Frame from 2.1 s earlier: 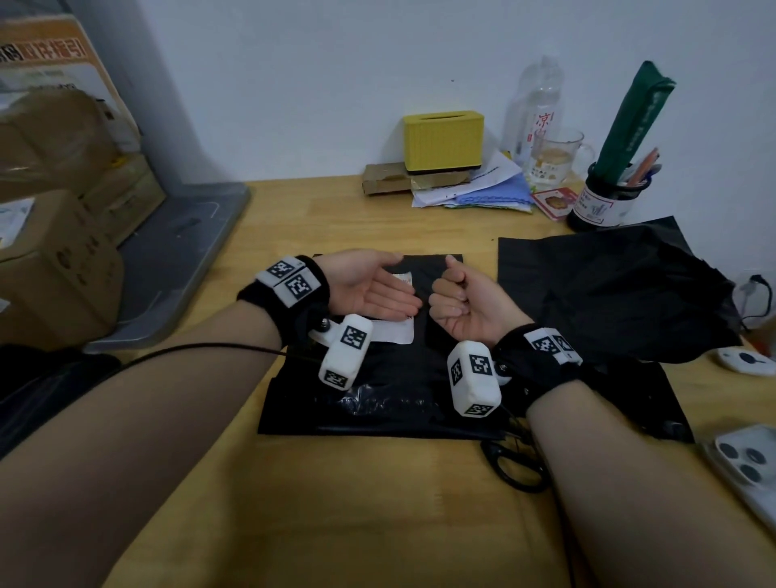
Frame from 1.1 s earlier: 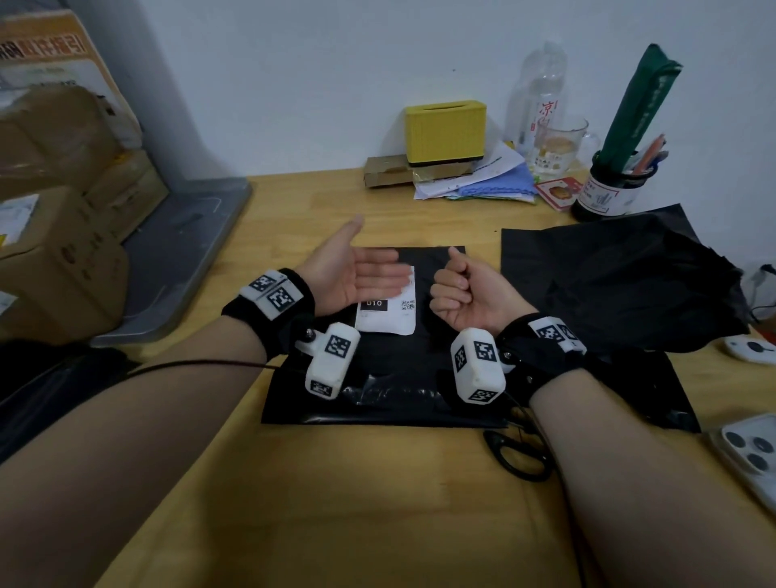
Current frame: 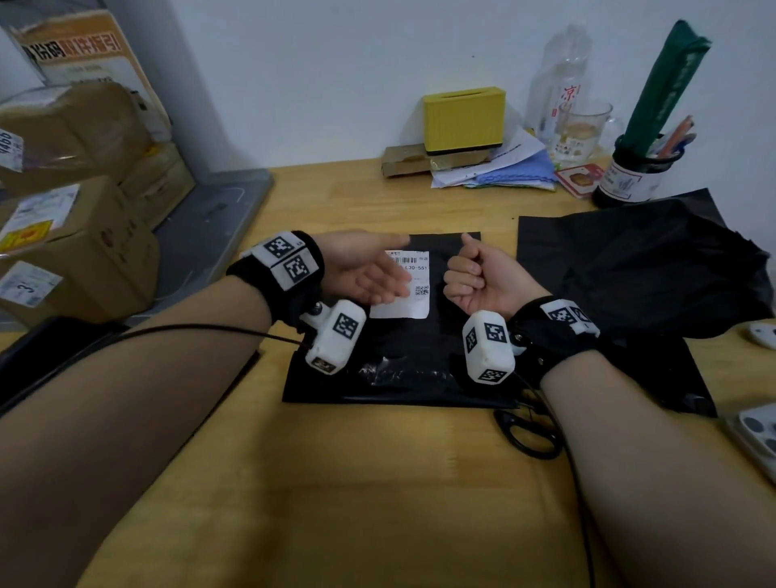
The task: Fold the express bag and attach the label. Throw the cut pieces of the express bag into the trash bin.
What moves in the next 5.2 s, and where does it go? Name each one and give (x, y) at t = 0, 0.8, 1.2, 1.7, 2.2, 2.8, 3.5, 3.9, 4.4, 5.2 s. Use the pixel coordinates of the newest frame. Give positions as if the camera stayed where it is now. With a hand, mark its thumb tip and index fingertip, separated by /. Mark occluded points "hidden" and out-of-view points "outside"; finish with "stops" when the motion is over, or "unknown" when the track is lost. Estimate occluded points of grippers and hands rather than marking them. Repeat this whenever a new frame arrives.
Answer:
large black plastic bag offcut: (643, 267) (643, 267) (643, 267) (643, 267) (643, 267) (643, 267) (643, 267) (643, 267) (628, 279) (386, 276)
left hand: (408, 238)/(406, 282) (428, 268)/(434, 304) (428, 257)/(432, 303) (410, 223)/(422, 249) (402, 234)/(412, 251) (392, 288)/(398, 306) (401, 312)/(413, 314) (442, 330)/(463, 334) (439, 335)/(461, 339) (423, 262)/(459, 300)
right hand: (459, 238)/(474, 257) (462, 238)/(477, 255) (461, 238)/(478, 256) (460, 239)/(477, 257) (459, 238)/(474, 255) (453, 239)/(459, 250) (534, 223)/(546, 250) (615, 273)/(637, 270) (583, 349)/(606, 361) (455, 302)/(475, 311)

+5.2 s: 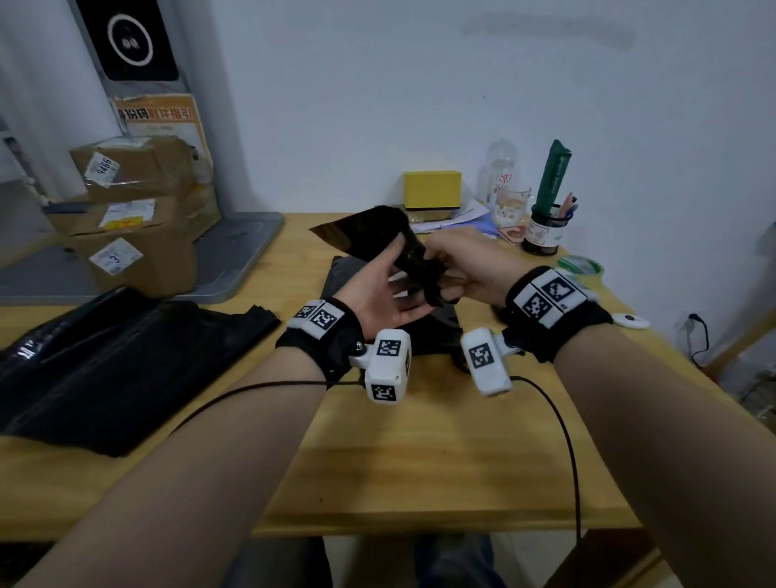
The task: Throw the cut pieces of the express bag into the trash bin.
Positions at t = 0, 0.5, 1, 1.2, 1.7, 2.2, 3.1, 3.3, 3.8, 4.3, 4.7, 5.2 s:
large black plastic bag offcut: (388, 239) (378, 273) (373, 250) (371, 256) (372, 262) (393, 294) (404, 285) (407, 285) (405, 287) (426, 287) stops
small black plastic bag offcut: (551, 323) (551, 323) (551, 323) (551, 323) (551, 323) (551, 323) (551, 323) (551, 323) (551, 323) (551, 323) (523, 307) (521, 309)
left hand: (408, 234)/(427, 264) (392, 278)/(391, 281) (412, 250)/(412, 266) (404, 272)/(401, 274) (372, 276)/(374, 265) (351, 291)/(383, 282) (390, 266)/(413, 242) (387, 274)/(413, 256) (400, 287)/(402, 278) (430, 284)/(419, 279) (435, 280)/(419, 276) (428, 282)/(411, 277)
right hand: (425, 255)/(435, 254) (444, 233)/(420, 230) (404, 223)/(384, 242) (398, 212)/(373, 245) (421, 223)/(396, 228) (395, 231)/(387, 221) (411, 295)/(412, 292) (416, 285)/(408, 277) (420, 282)/(411, 278) (473, 279)/(461, 283) (498, 328)/(520, 332) (495, 331)/(511, 338)

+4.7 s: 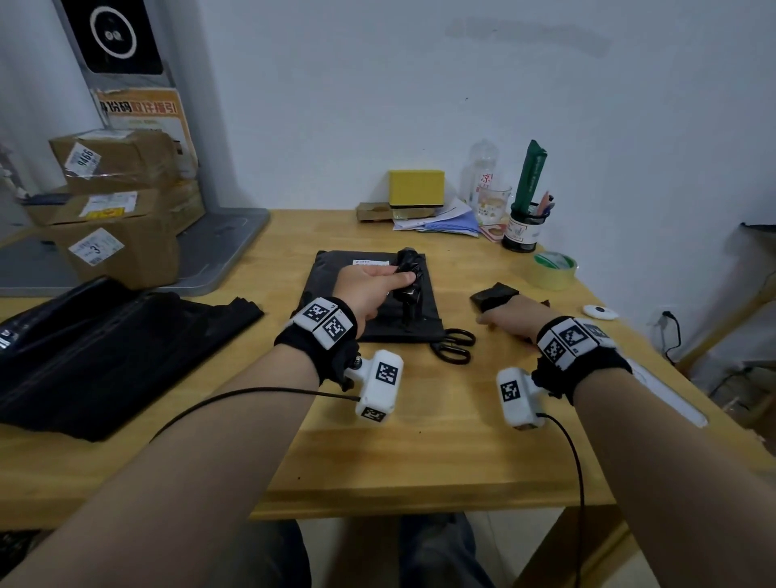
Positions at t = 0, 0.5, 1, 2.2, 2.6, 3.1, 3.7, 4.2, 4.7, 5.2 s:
large black plastic bag offcut: (409, 279) (403, 279) (395, 277) (397, 292) (395, 293) (395, 298) (395, 264) (398, 260) (385, 277) (422, 332)
small black plastic bag offcut: (500, 298) (497, 300) (482, 302) (396, 244) (406, 321) (394, 329) (389, 268) (390, 263) (378, 281) (426, 354)
left hand: (414, 270)/(399, 266) (407, 272)/(392, 268) (396, 270)/(383, 267) (394, 287)/(397, 282) (389, 291)/(380, 279) (385, 296)/(384, 279) (393, 258)/(393, 274) (395, 250)/(402, 261) (394, 260)/(387, 269) (439, 311)/(439, 310)
right hand: (475, 318)/(497, 322) (472, 320)/(488, 327) (448, 318)/(464, 323) (411, 254)/(394, 235) (408, 289)/(394, 262) (405, 299)/(407, 284) (397, 270)/(404, 267) (403, 269)/(401, 272) (397, 277)/(399, 245) (440, 324)/(439, 318)

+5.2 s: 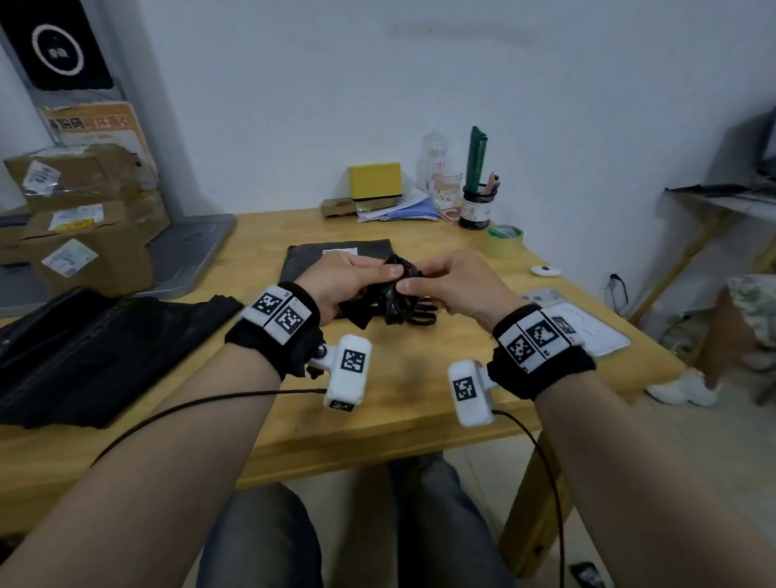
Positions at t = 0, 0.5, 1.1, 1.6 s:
large black plastic bag offcut: (390, 293) (615, 406) outside outside
small black plastic bag offcut: (390, 293) (615, 406) outside outside
left hand: (403, 273)/(403, 274) (622, 378)/(622, 388) (726, 557)/(706, 557) (670, 562)/(671, 571)
right hand: (404, 283)/(403, 280) (641, 406)/(633, 417) outside outside

